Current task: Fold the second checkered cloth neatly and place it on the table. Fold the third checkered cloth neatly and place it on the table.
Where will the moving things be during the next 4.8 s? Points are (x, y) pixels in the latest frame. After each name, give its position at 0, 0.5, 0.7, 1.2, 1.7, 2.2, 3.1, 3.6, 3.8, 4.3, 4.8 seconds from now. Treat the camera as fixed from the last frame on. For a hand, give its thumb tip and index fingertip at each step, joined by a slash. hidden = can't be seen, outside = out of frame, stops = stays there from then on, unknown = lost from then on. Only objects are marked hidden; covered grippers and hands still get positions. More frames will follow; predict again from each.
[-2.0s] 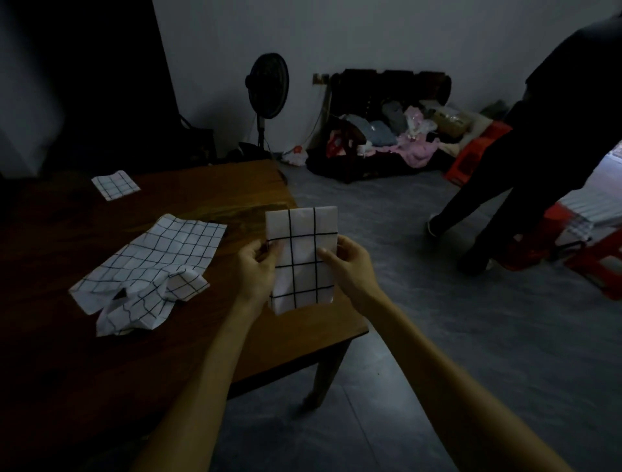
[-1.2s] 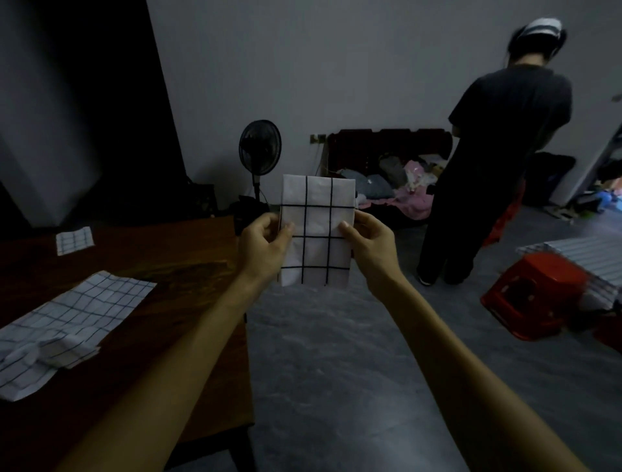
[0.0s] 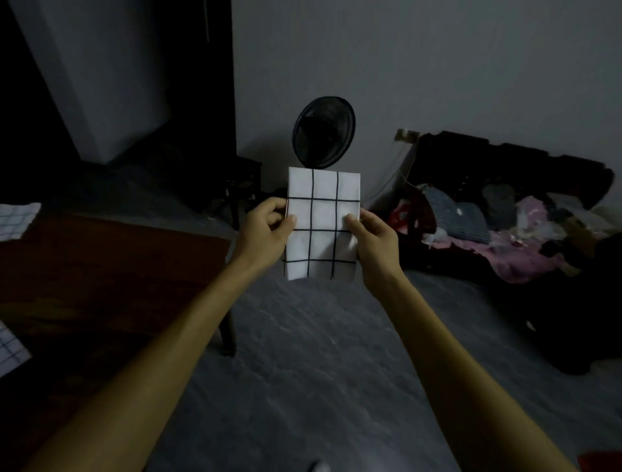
white checkered cloth: (323, 224) (324, 173) (312, 162) (262, 136) (217, 111) (173, 109) (77, 166) (66, 184) (78, 147) stops
left hand: (294, 216)/(296, 207) (313, 165)/(312, 152) (300, 153)/(297, 142) (252, 132)/(242, 124) (207, 117)/(198, 110) (158, 132)/(139, 129) (79, 217)/(65, 226) (75, 240)/(74, 257) (68, 217)/(72, 228) (204, 130)/(195, 148) (318, 28)/(325, 34)
right hand: (347, 220)/(343, 214) (347, 158)/(343, 158) (329, 147)/(327, 146) (275, 124)/(271, 119) (216, 112)/(210, 108) (161, 130)/(150, 126) (67, 203)/(56, 209) (51, 224)/(41, 234) (43, 219)/(36, 230) (179, 147)/(168, 156) (275, 33)/(270, 28)

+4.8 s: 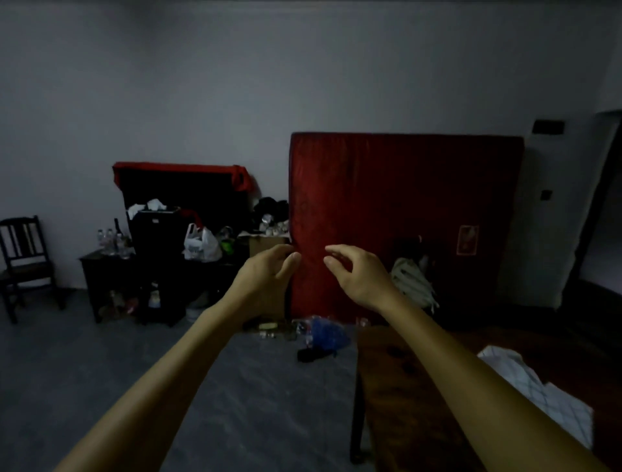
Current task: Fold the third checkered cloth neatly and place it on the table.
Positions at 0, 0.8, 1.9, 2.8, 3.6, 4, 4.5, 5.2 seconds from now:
white checkered cloth: (505, 365) (505, 365) (505, 365) (505, 365) (505, 365) (505, 365) (504, 362) (515, 334)
left hand: (298, 252)/(295, 245) (291, 210)/(293, 209) (317, 204)/(322, 205) (408, 221)/(415, 223) (484, 269)/(493, 276) (500, 307)/(510, 315) (510, 345)/(528, 359) (530, 324)/(529, 322)
right hand: (326, 256)/(325, 245) (314, 212)/(315, 206) (333, 213)/(336, 211) (422, 230)/(429, 231) (481, 282)/(491, 285) (485, 321)/(496, 326) (492, 350)/(500, 359) (507, 323)/(511, 322)

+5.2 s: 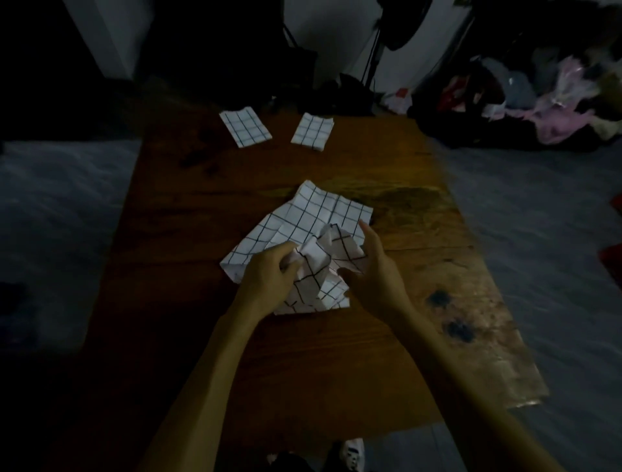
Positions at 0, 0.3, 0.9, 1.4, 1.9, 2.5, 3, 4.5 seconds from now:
white checkered cloth: (319, 268) (315, 262) (371, 246) (400, 217) (488, 202) (488, 305) (455, 365) (416, 330)
left hand: (299, 258)/(295, 266) (279, 226)/(281, 228) (403, 150)/(402, 122) (422, 98)/(429, 85) (524, 113)/(474, 115) (429, 341)/(428, 337) (390, 426)/(394, 420) (413, 335)/(396, 308)
right hand: (338, 270)/(361, 220) (376, 216)/(392, 177) (408, 153)/(435, 78) (456, 116)/(441, 116) (578, 147)/(583, 126) (560, 353)/(550, 335) (532, 438)/(513, 425) (430, 337)/(434, 312)

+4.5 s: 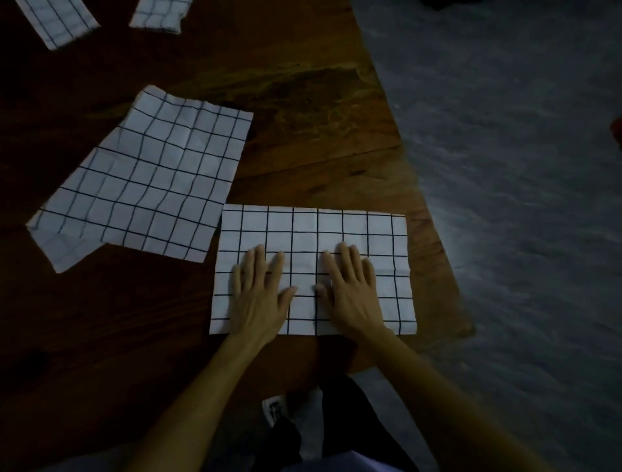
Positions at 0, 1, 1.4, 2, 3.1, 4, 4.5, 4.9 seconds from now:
white checkered cloth: (313, 271) (317, 273) (315, 274) (315, 278) (312, 275) (316, 276) (308, 284) (297, 283)
left hand: (293, 283)/(276, 250) (279, 297)/(262, 261) (295, 287)/(289, 253) (286, 286)/(281, 251) (281, 292)/(262, 255) (295, 329)/(293, 321) (289, 323)/(287, 319) (255, 288)/(266, 285)
right hand: (316, 282)/(327, 248) (328, 303)/(337, 270) (296, 301)/(308, 261) (328, 295)/(338, 260) (364, 296)/(379, 265) (315, 336)/(322, 320) (321, 320)/(321, 308) (319, 271)/(303, 252)

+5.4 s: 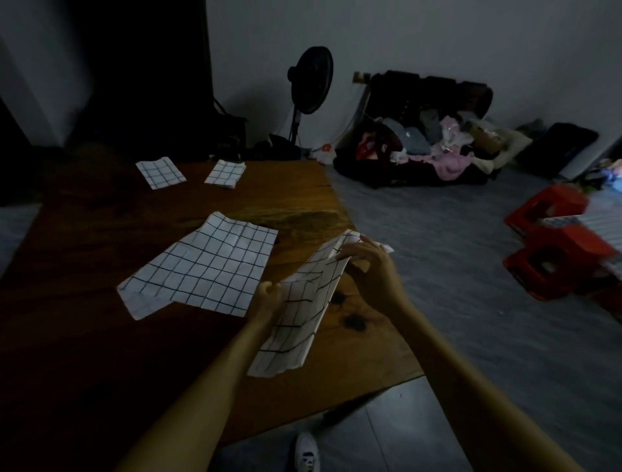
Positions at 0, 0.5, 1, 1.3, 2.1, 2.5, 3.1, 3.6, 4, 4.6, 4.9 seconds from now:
white checkered cloth: (309, 302) (317, 306) (333, 277) (322, 284) (320, 274) (336, 266) (314, 256) (320, 264) (321, 266) (313, 277) (319, 278)
left hand: (277, 283)/(271, 281) (260, 281)/(259, 268) (324, 250)/(321, 237) (323, 248)/(322, 246) (294, 262)/(295, 264) (320, 258)/(309, 248) (287, 227)/(290, 229) (287, 224)/(287, 223) (291, 225)/(289, 225) (316, 230)/(313, 226) (310, 245)/(309, 235)
right hand: (340, 264)/(336, 256) (355, 256)/(348, 249) (344, 247)/(326, 239) (333, 238)/(330, 231) (335, 220)/(331, 214) (329, 223)/(325, 222) (355, 236)/(353, 233) (361, 233)/(359, 226) (369, 234)/(363, 230) (326, 228)/(321, 226) (324, 230)/(322, 229)

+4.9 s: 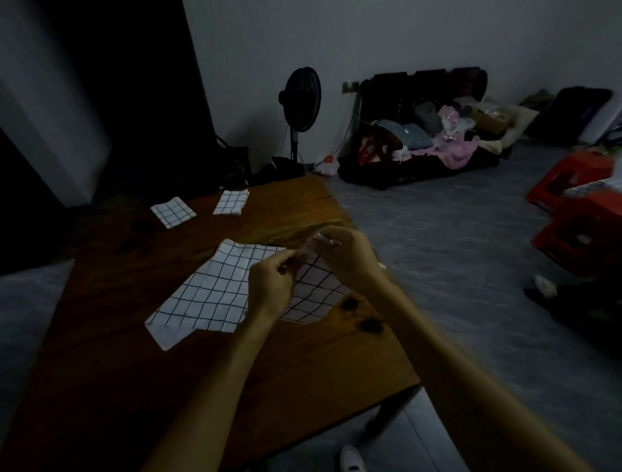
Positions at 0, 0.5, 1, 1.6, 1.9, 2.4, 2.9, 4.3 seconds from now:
white checkered cloth: (315, 286) (327, 270) (345, 287) (329, 278) (337, 283) (340, 290) (329, 271) (352, 318)
left hand: (302, 256)/(301, 247) (292, 274)/(292, 269) (311, 276)/(312, 267) (311, 249)/(320, 251) (331, 249)/(343, 252) (330, 243)/(332, 252) (300, 223)/(300, 229) (317, 281)/(320, 276)
right hand: (312, 241)/(310, 240) (347, 222)/(345, 218) (345, 236)/(341, 230) (340, 250)/(328, 266) (344, 252)/(338, 244) (335, 252)/(332, 250) (356, 260)/(358, 263) (372, 289)/(369, 307)

